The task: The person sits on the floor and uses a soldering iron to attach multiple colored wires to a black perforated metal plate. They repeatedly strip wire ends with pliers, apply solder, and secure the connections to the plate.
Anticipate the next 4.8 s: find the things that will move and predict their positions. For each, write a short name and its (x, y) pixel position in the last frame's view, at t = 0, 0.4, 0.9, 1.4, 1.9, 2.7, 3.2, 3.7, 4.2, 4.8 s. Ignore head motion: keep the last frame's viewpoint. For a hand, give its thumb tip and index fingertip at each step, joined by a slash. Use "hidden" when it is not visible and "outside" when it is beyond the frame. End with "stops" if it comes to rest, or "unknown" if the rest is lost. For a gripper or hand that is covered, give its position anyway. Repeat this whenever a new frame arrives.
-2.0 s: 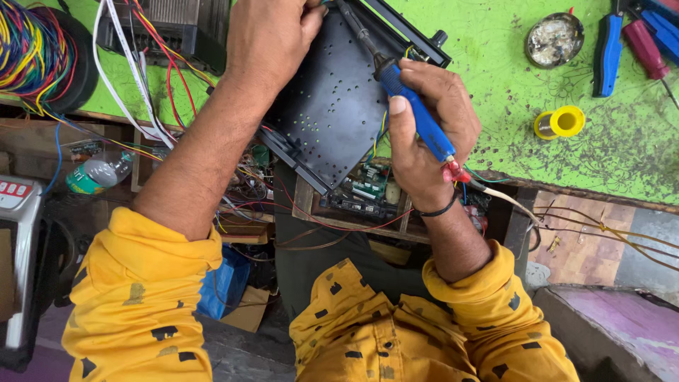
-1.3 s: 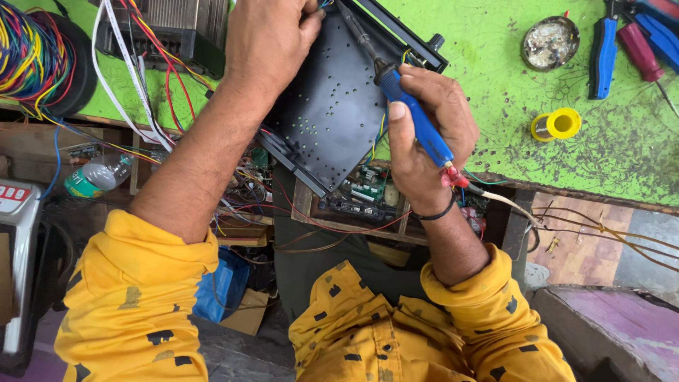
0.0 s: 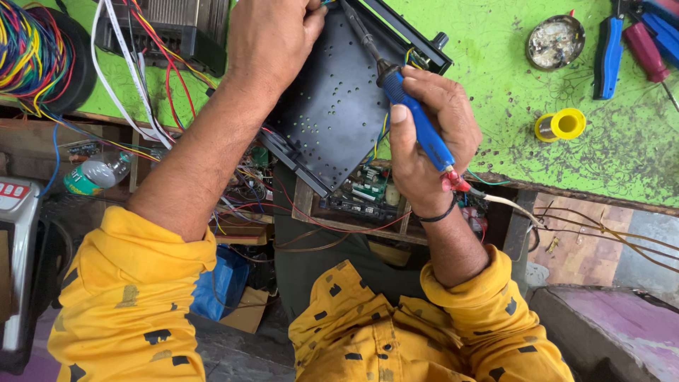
blue-handled soldering iron: (406, 104) (409, 106) (408, 99) (408, 98) (409, 101) (434, 157) outside (674, 301) (667, 300) outside
right hand: (397, 103)/(408, 84) (402, 105)/(412, 86) (404, 97)/(414, 77) (400, 95)/(413, 75) (401, 101)/(414, 80) (435, 161)/(445, 136) outside outside outside outside

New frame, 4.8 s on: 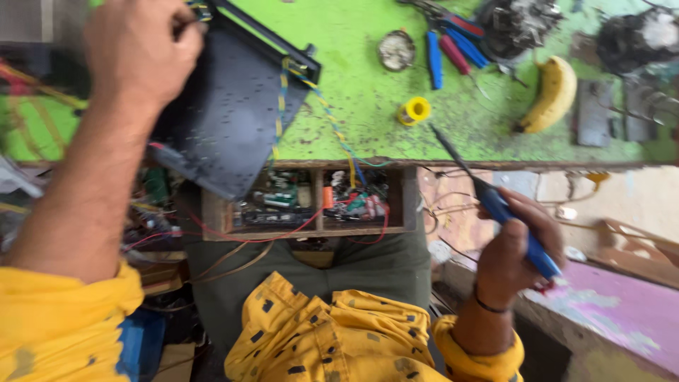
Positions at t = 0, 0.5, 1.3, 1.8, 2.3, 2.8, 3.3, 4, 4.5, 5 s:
blue-handled soldering iron: (505, 216) (337, 153) (268, 67) (262, 65) (263, 65) (264, 65) (260, 66) (273, 77) (630, 199) outside
left hand: (192, 31)/(190, 27) (196, 22)/(187, 24) (194, 17)/(183, 22) (192, 16)/(181, 22) (192, 16)/(183, 21) (193, 17)/(184, 21) (193, 17)/(180, 25) (192, 21)/(182, 23) (194, 19)/(182, 22) (208, 33)/(175, 29)
right hand: (521, 227)/(514, 206) (350, 166)/(360, 145) (278, 92)/(286, 75) (273, 88)/(283, 71) (273, 88)/(283, 71) (274, 87)/(284, 71) (271, 86)/(281, 71) (316, 125)/(330, 101) (516, 169)/(517, 164) outside

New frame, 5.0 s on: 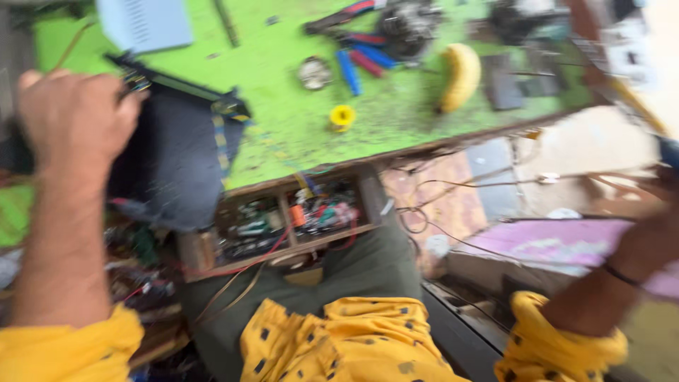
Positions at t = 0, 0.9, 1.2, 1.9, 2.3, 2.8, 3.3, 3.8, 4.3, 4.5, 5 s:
blue-handled soldering iron: (668, 151) (572, 115) stops
red and black wire stripper pliers: (339, 18) (339, 18) (339, 18) (339, 18) (339, 18) (315, 23) outside (388, 108) (294, 282) (271, 290) (265, 294)
green wire: hidden (92, 183) (105, 194) (31, 228) (31, 293) (65, 300) (104, 229) (117, 255) (116, 245) (118, 242) (116, 236)
yellow wire: hidden (95, 112) (122, 99) (128, 187) stops
left hand: (144, 99)/(115, 102) (101, 81)/(68, 88) (103, 102)/(83, 101) outside outside outside (138, 340)/(133, 325) (207, 363)/(195, 344) (229, 312)/(223, 289) (234, 314)/(228, 297) (238, 313)/(228, 300)
right hand: outside (461, 174)/(472, 157) (288, 256)/(281, 223) (194, 247)/(148, 218) (301, 55)/(317, 39) (318, 27)/(321, 10) (409, 6)/outside (383, 126)/(390, 108) (294, 287)/(281, 274) (275, 292)/(255, 272) (269, 299)/(246, 275)

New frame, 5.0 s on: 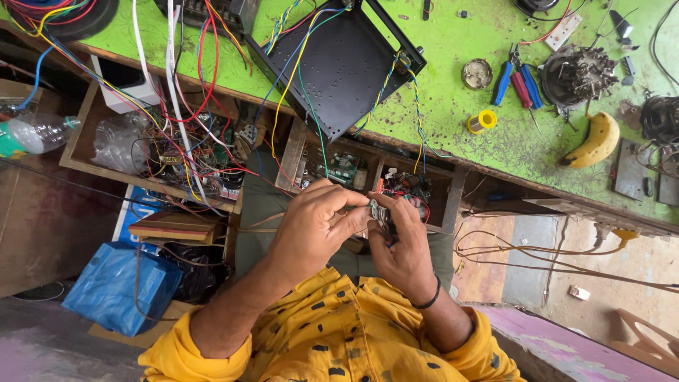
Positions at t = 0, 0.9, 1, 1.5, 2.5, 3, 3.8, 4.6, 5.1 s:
red and black wire stripper pliers: (381, 218) (372, 219) (369, 220) (539, 133) (562, 112) (562, 114) (548, 119) (470, 193) (406, 228)
green wire: (309, 104) (313, 108) (315, 109) (286, 80) (213, 2) stops
blue wire: (272, 87) (272, 87) (272, 87) (272, 87) (272, 87) (287, 69) (299, 140) (359, 121) (357, 109)
yellow wire: (289, 85) (289, 85) (289, 85) (289, 85) (266, 68) (274, 85) (288, 69) stops
left hand: (367, 215)/(363, 201) (358, 208)/(352, 202) (354, 203)/(347, 200) (238, 175)/(238, 168) (274, 98)/(254, 99) (278, 120)/(260, 113) (254, 232)/(273, 207) (356, 238)/(373, 216) (386, 221)/(386, 212)
right hand: (375, 225)/(374, 194) (366, 224)/(368, 224) (359, 227)/(357, 224) (522, 124)/(520, 119) (532, 115)/(532, 109) (533, 115)/(533, 108) (533, 111)/(544, 97) (446, 192)/(446, 182) (397, 236)/(397, 203)

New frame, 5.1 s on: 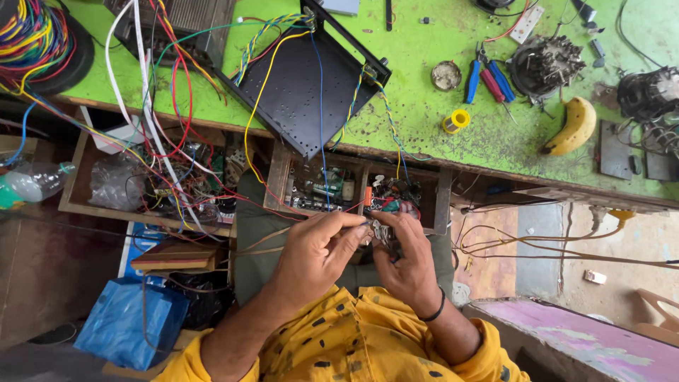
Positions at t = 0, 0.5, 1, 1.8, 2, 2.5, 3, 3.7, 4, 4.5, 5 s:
red and black wire stripper pliers: (383, 237) (373, 239) (379, 244) (368, 250) (440, 210) (547, 129) (536, 119) (522, 121) (523, 121) (535, 127) (404, 236)
blue wire: (321, 127) (319, 127) (317, 127) (339, 122) (329, 124) (238, 122) (292, 149) (275, 101) (227, 79) (190, 124) (190, 124)
yellow wire: (258, 101) (258, 101) (258, 101) (258, 101) (258, 101) (258, 101) (258, 101) (258, 101) (258, 101) (273, 114) (264, 113)
left hand: (361, 232)/(361, 223) (358, 237)/(358, 225) (361, 236)/(358, 228) (338, 223)/(341, 221) (299, 228)/(302, 222) (146, 192)/(143, 193) (238, 262)/(242, 218) (270, 156)/(262, 158) (192, 112)/(167, 93) (263, 185)/(269, 163) (243, 160)/(242, 141)
right hand: (379, 244)/(375, 212) (369, 246)/(365, 220) (370, 245)/(373, 239) (364, 261)/(357, 253) (436, 203)/(417, 202) (532, 120)/(532, 118) (524, 115)/(523, 111) (504, 116)/(510, 105) (506, 117)/(511, 105) (523, 119)/(531, 105) (396, 236)/(395, 225)

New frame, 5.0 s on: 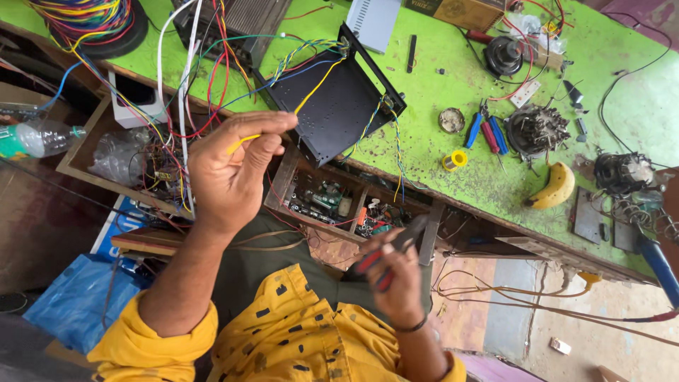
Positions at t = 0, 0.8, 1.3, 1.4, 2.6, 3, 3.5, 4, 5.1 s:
red and black wire stripper pliers: (395, 249) (374, 242) (358, 249) (357, 249) (352, 252) (380, 237) (484, 160) stops
round metal flux tin: (451, 120) (451, 120) (451, 120) (451, 120) (451, 120) (451, 120) (451, 120) (449, 119) (339, 237)
yellow wire: (297, 110) (333, 151) (325, 158) (324, 159) (321, 161) (337, 145) (328, 138) (304, 109) (305, 159)
left hand: (282, 136)/(286, 121) (346, 233)/(352, 220) (344, 240)/(344, 228) (343, 240)/(342, 229) (339, 235)/(335, 230) (338, 214)/(340, 214) (327, 226)/(328, 221) (251, 184)/(247, 160) (324, 231)/(310, 229)
right hand: (388, 247)/(388, 238) (362, 246)/(366, 233) (348, 250)/(352, 233) (347, 251)/(350, 235) (344, 251)/(348, 256) (367, 244)/(363, 238) (474, 161)/(491, 145) (446, 112)/(468, 98) (324, 255)/(348, 218)

